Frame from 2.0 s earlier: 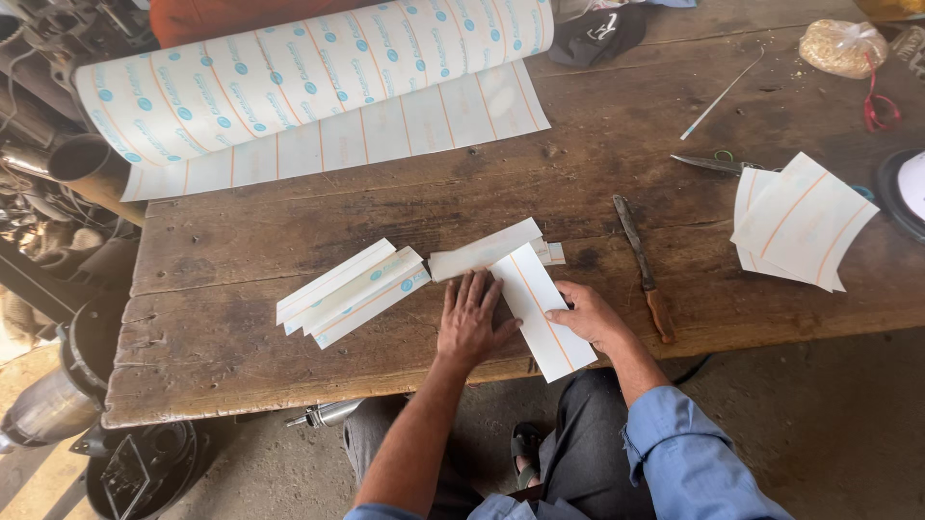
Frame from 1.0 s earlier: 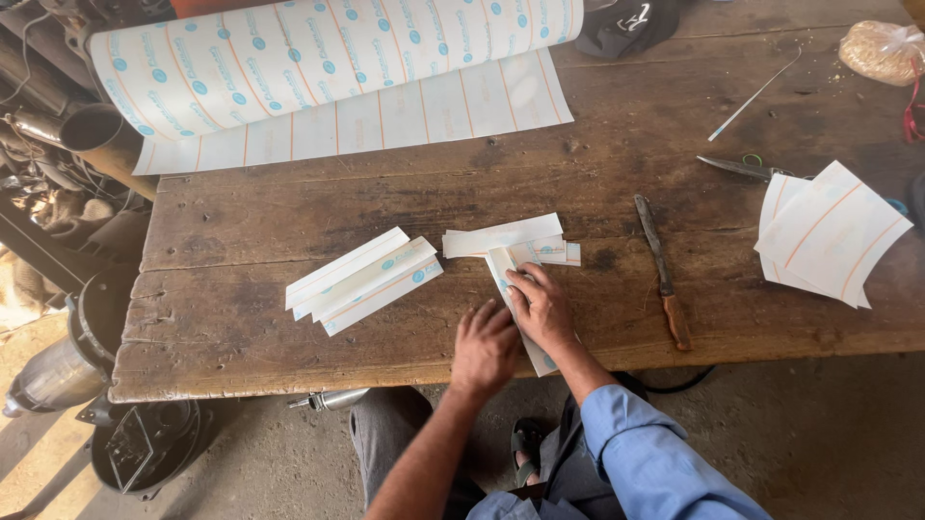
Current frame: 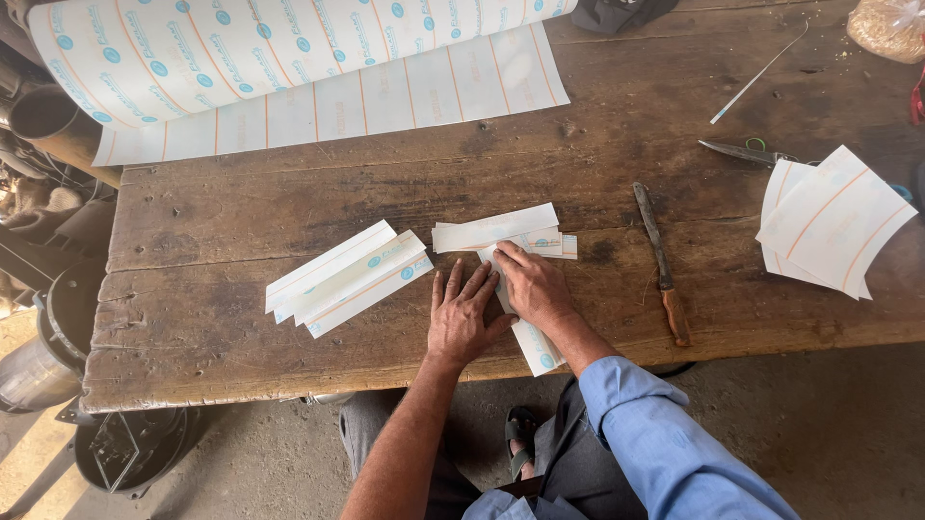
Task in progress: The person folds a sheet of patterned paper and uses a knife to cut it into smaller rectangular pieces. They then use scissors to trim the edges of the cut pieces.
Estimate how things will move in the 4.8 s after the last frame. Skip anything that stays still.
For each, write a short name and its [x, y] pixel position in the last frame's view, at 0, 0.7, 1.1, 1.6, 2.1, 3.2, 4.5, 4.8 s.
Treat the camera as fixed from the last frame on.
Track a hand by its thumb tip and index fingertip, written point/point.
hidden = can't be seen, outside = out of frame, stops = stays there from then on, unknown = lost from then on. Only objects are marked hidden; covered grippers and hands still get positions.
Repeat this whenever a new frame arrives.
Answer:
patterned paper sheet: [523, 321] [524, 323] [525, 323] [525, 324] [526, 303] [531, 309] [535, 305] [526, 294]
wooden-handled knife: [661, 266] [661, 266] [661, 266] [661, 266] [661, 266] [610, 213] [598, 236] [607, 273]
left hand: [519, 324]/[496, 275] [522, 334]/[496, 275] [523, 335]/[496, 275] [522, 334]/[495, 274] [519, 337]/[497, 276] [542, 357]/[514, 313] [547, 352]/[494, 277] [528, 317]/[507, 271]
right hand: [511, 277]/[500, 253] [509, 276]/[499, 252] [510, 276]/[499, 253] [507, 275]/[499, 253] [528, 321]/[527, 318] [620, 225]/[615, 214] [521, 236]/[517, 228] [541, 290]/[534, 286]

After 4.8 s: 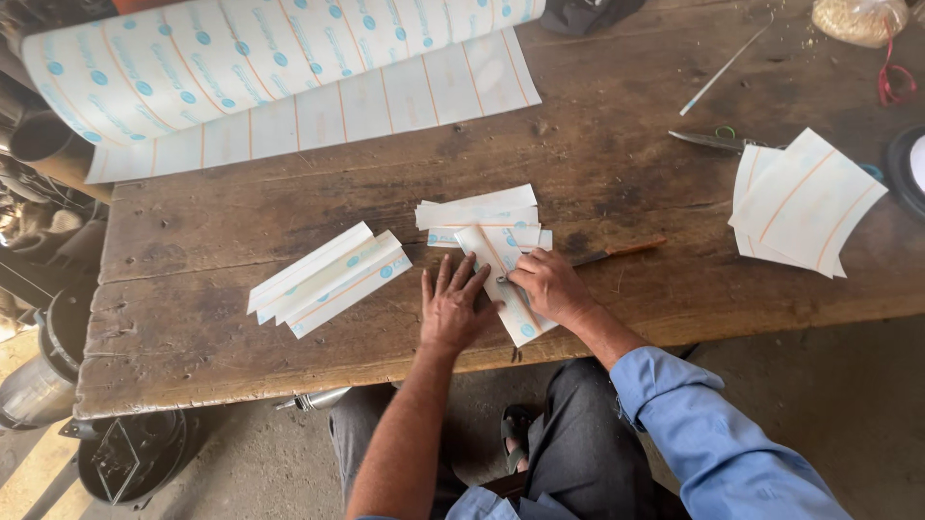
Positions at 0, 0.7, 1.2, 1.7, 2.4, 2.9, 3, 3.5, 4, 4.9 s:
patterned paper sheet: [506, 286] [505, 286] [538, 309] [492, 318] [471, 312] [469, 306] stops
wooden-handled knife: [585, 261] [620, 296] [637, 251] [631, 263] stops
left hand: [508, 308]/[487, 265] [513, 335]/[486, 276] [543, 362]/[545, 355] [451, 308]/[411, 284] [459, 311]/[456, 301] [484, 320]/[437, 281] stops
right hand: [520, 282]/[513, 278] [565, 340]/[560, 345] [573, 273]/[568, 258] [504, 306]/[497, 281] [459, 303]/[449, 278] [455, 278]/[435, 263] [453, 276]/[432, 262] [454, 280]/[435, 265] [452, 278]/[433, 265] [450, 280]/[444, 273]

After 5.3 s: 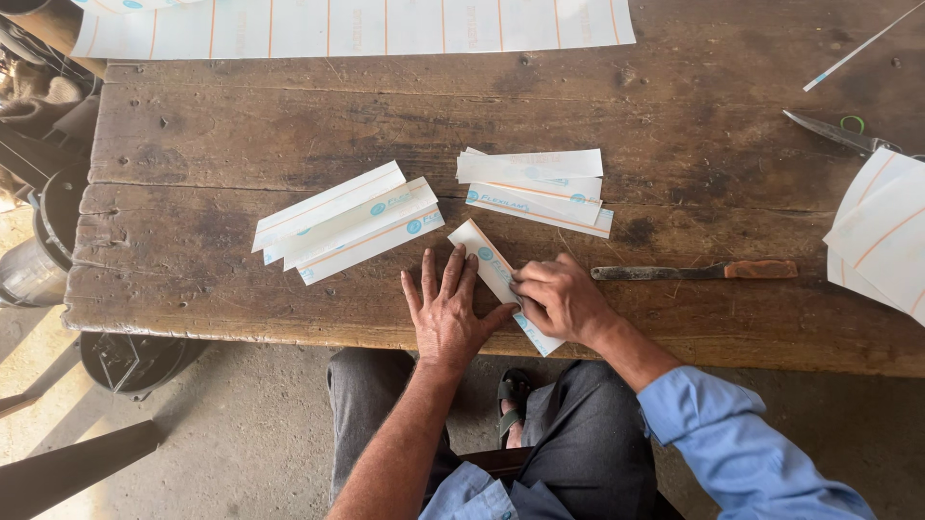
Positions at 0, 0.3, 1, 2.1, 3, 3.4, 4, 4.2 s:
patterned paper sheet: [504, 286] [505, 288] [522, 311] [522, 308] [525, 311] [506, 279] [504, 273] [504, 284]
wooden-handled knife: [694, 272] [694, 272] [680, 287] [637, 291] [606, 226] [636, 277] [643, 282] [647, 310]
left hand: [519, 314]/[469, 262] [520, 314]/[469, 261] [526, 338]/[521, 294] [543, 351]/[515, 281] [550, 349]/[512, 281] [528, 285]/[494, 247] [503, 278]/[496, 245] [509, 297]/[515, 259]
right hand: [521, 300]/[518, 292] [557, 344]/[551, 339] [605, 372]/[611, 331] [550, 329]/[552, 320] [523, 217]/[528, 215] [562, 286]/[555, 284] [570, 317]/[562, 327] [577, 353]/[570, 353]

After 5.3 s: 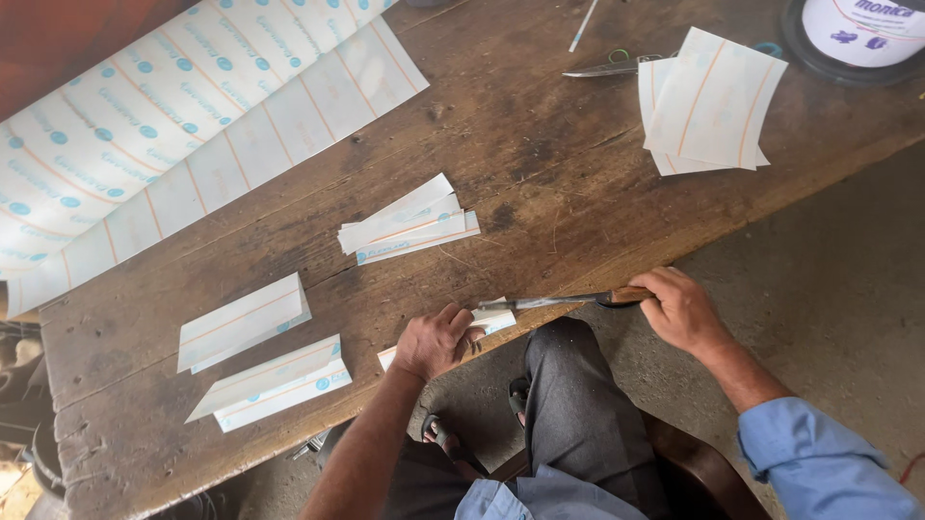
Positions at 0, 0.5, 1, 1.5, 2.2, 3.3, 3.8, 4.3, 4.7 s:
patterned paper sheet: [460, 331] [480, 308] [478, 313] [490, 310] [464, 327] [395, 358] [360, 329] [371, 339] [431, 327]
wooden-handled knife: [571, 300] [599, 307] [533, 341] [574, 328] [509, 345] [558, 302] [533, 284] [555, 289] [574, 293]
narrow patterned paper strip: hidden hidden hidden hidden hidden hidden hidden [373, 319] [397, 296]
left hand: [483, 329]/[463, 323] [492, 330]/[508, 308] [492, 329]/[509, 307] [482, 330]/[495, 312] [464, 338]/[479, 316] [455, 340]/[444, 296] [418, 296]/[430, 282] [452, 298]/[442, 281] [453, 319]/[446, 313]
right hand: [646, 292]/[635, 281] [630, 310]/[664, 304] [537, 350]/[570, 349] [584, 336]/[621, 334] [511, 354]/[545, 350] [603, 322]/[609, 335] [566, 310]/[576, 324] unknown

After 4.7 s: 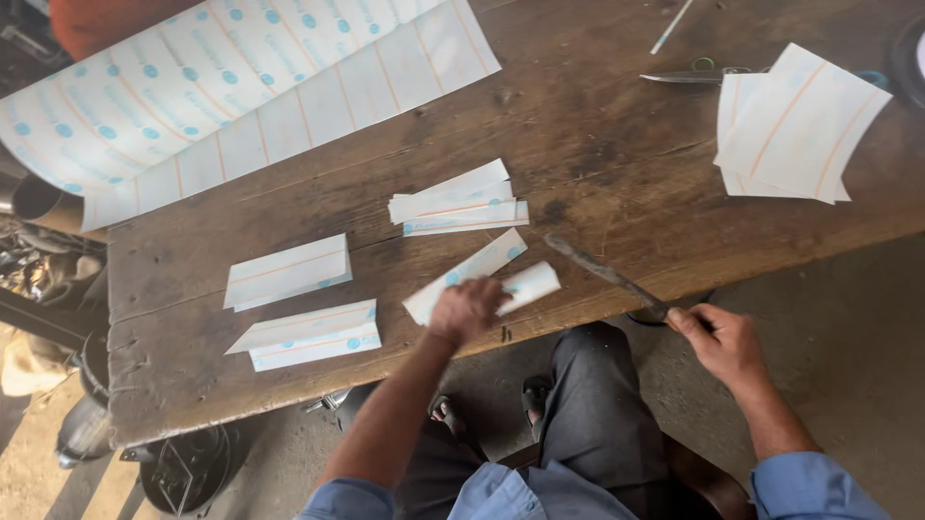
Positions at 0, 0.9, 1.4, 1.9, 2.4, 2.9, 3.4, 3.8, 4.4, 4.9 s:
patterned paper sheet: [513, 293] [515, 305] [528, 306] [542, 301] [539, 304] [535, 292] [468, 236] stops
wooden-handled knife: [633, 287] [633, 316] [569, 328] [633, 325] [475, 389] [555, 397] [606, 362] [684, 297] [631, 300] [618, 315]
narrow patterned paper strip: [464, 274] [464, 274] [464, 274] [464, 274] [464, 274] [464, 274] [463, 241] [547, 331] [498, 290] [483, 309]
paper strip with blue logo: hidden hidden hidden hidden hidden [542, 261] [445, 244] stops
left hand: [505, 297]/[498, 290] [532, 312]/[555, 294] [537, 306]/[558, 290] [530, 308]/[549, 293] [535, 311]/[553, 293] [540, 299]/[537, 246] [473, 243]/[467, 236] [553, 322]/[545, 321] [503, 286]/[499, 274] [504, 320]/[521, 294]
right hand: [672, 313]/[674, 316] [663, 321]/[700, 323] [580, 335]/[608, 335] [648, 330]/[685, 337] [496, 384]/[529, 387] [595, 401]/[623, 403] [653, 378]/[666, 386] [734, 343]/[727, 359] [677, 334]/[679, 345] [659, 324]/[687, 324]

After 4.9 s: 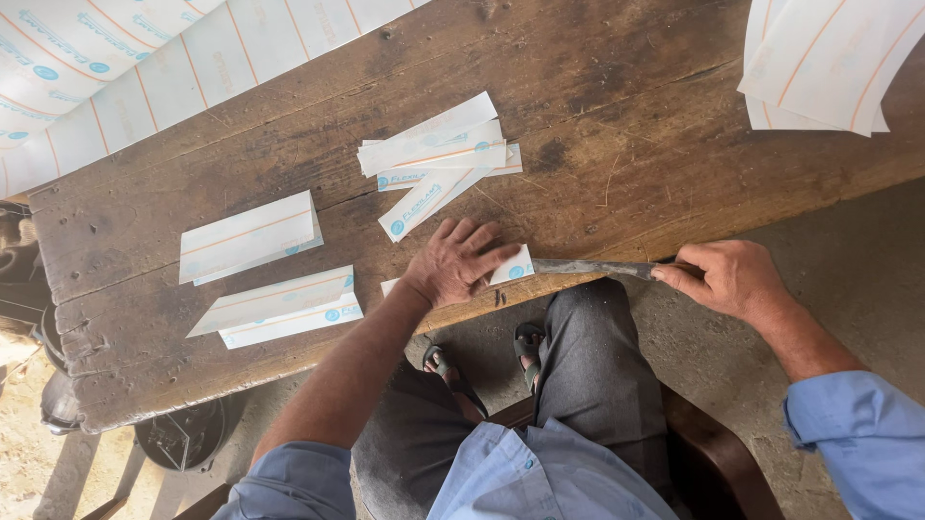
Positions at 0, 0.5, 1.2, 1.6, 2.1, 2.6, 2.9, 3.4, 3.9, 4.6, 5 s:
wooden-handled knife: [614, 269] [578, 284] [576, 287] [523, 314] [531, 297] [489, 323] [400, 405] [534, 347] [555, 332] [518, 255] [481, 150]
folded patterned paper with raised flap: [282, 308] [282, 308] [282, 308] [282, 308] [282, 308] [282, 308] [282, 308] [282, 308] [282, 308] [245, 333] [240, 331]
narrow patterned paper strip: [470, 273] [462, 278] [484, 272] [485, 277] [481, 274] [480, 280] [482, 278] [482, 278] [468, 196] [438, 197] [438, 197]
paper strip with blue logo: hidden hidden hidden hidden hidden hidden hidden [499, 209] [497, 174] stops
left hand: [492, 280]/[511, 251] [507, 279]/[524, 256] [486, 289]/[501, 268] [485, 292]/[500, 272] [466, 289]/[479, 264] [470, 291]/[482, 266] [474, 289]/[486, 262] [479, 241]/[480, 190] [470, 244]/[450, 159] [218, 307]/[201, 293] [238, 253]/[245, 237]
right hand: [658, 277]/[687, 276] [599, 297]/[630, 296] [602, 294]/[636, 292] [539, 322]/[574, 320] [553, 307]/[589, 303] [491, 329]/[520, 329] [422, 395]/[459, 382] [583, 359]/[598, 366] [613, 346]/[619, 351] [572, 257]/[591, 251] [524, 177]/[554, 176]

